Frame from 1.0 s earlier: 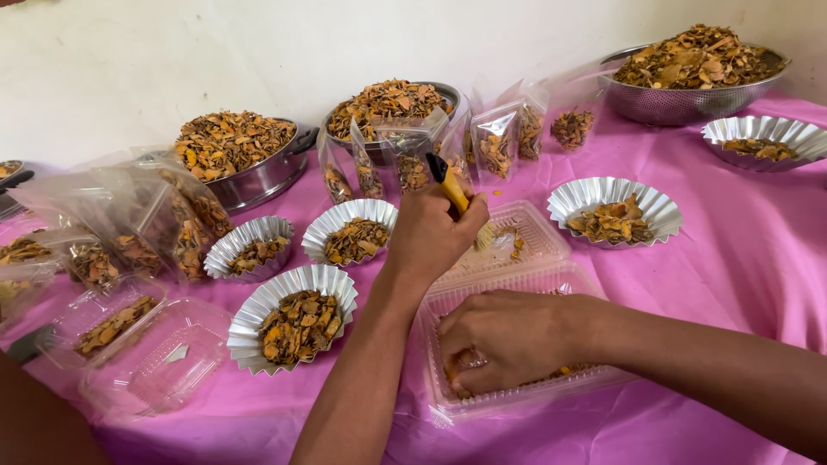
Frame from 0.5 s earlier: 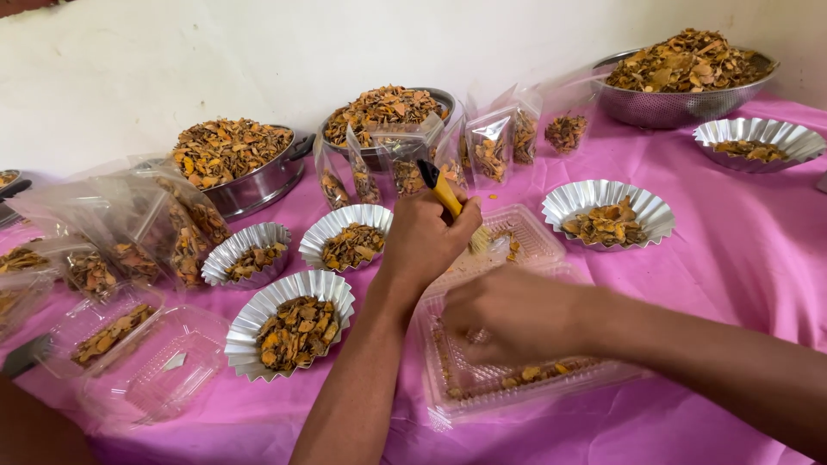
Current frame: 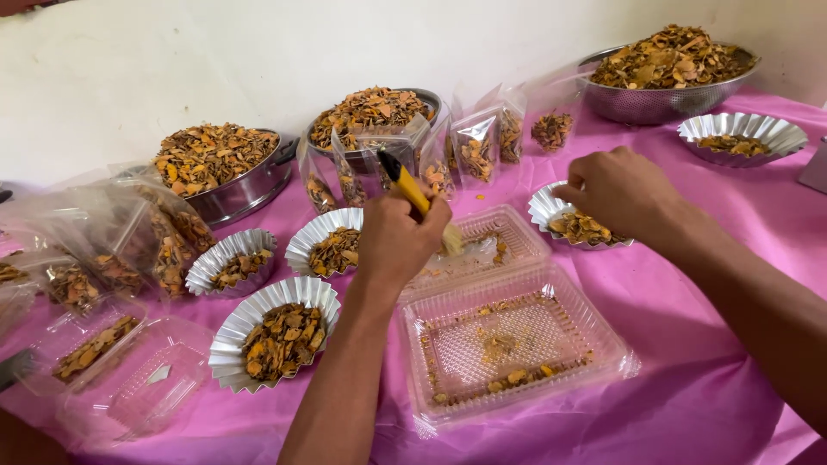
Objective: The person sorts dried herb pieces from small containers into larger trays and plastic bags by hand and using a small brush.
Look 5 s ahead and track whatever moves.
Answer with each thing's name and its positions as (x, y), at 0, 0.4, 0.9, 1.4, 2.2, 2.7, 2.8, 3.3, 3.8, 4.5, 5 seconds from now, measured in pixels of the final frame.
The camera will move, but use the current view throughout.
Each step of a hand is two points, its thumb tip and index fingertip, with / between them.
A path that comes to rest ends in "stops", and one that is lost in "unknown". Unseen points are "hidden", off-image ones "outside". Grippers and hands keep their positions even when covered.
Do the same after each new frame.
small yellow-handled brush: (419, 200) (401, 196) (407, 194) (397, 188) (406, 194) (424, 209) (412, 195) (408, 195) (434, 204) (423, 201) (424, 201)
left hand: (444, 212)/(439, 224) (420, 201)/(413, 215) (430, 197)/(427, 208) (425, 175)/(429, 187) (429, 189)/(428, 212) (446, 226)/(436, 238) (438, 213)/(430, 230) (420, 209)/(412, 223) (453, 211)/(439, 237) (442, 207)/(432, 223) (443, 205)/(431, 220)
right hand: (558, 193)/(577, 199) (509, 246)/(500, 240) (483, 225)/(488, 232) (482, 203)/(478, 212) (579, 170)/(574, 171) (488, 250)/(485, 248) (490, 245)/(486, 245) (509, 249)/(502, 251) (487, 269)/(479, 264) (486, 246)/(484, 247) (485, 255)/(486, 257)

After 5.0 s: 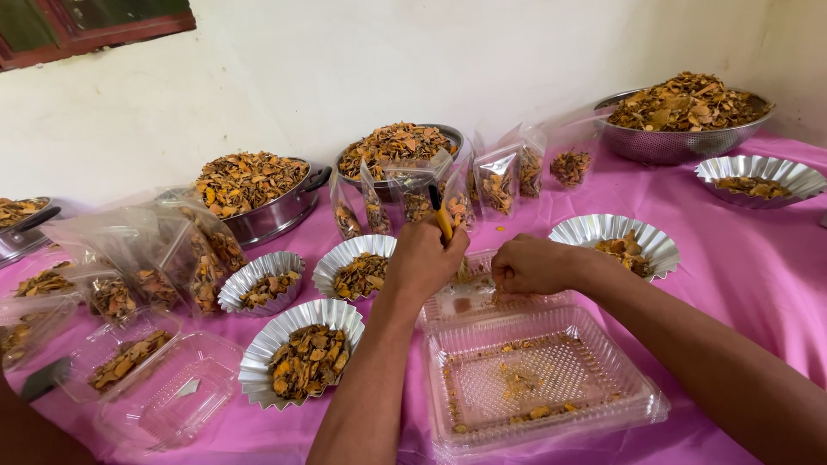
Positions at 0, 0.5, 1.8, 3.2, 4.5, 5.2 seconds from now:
small yellow-handled brush: (448, 231) (443, 232) (442, 229) (500, 274) (558, 205) (648, 254)
left hand: (467, 236)/(454, 249) (460, 235)/(453, 253) (462, 233)/(457, 247) (476, 274)/(481, 276) (395, 385)/(369, 344) (429, 304)/(398, 291)
right hand: (505, 285)/(506, 288) (570, 226)/(585, 227) (586, 230)/(607, 236) (613, 438)/(598, 363) (560, 215)/(566, 225) (652, 232)/(654, 225)

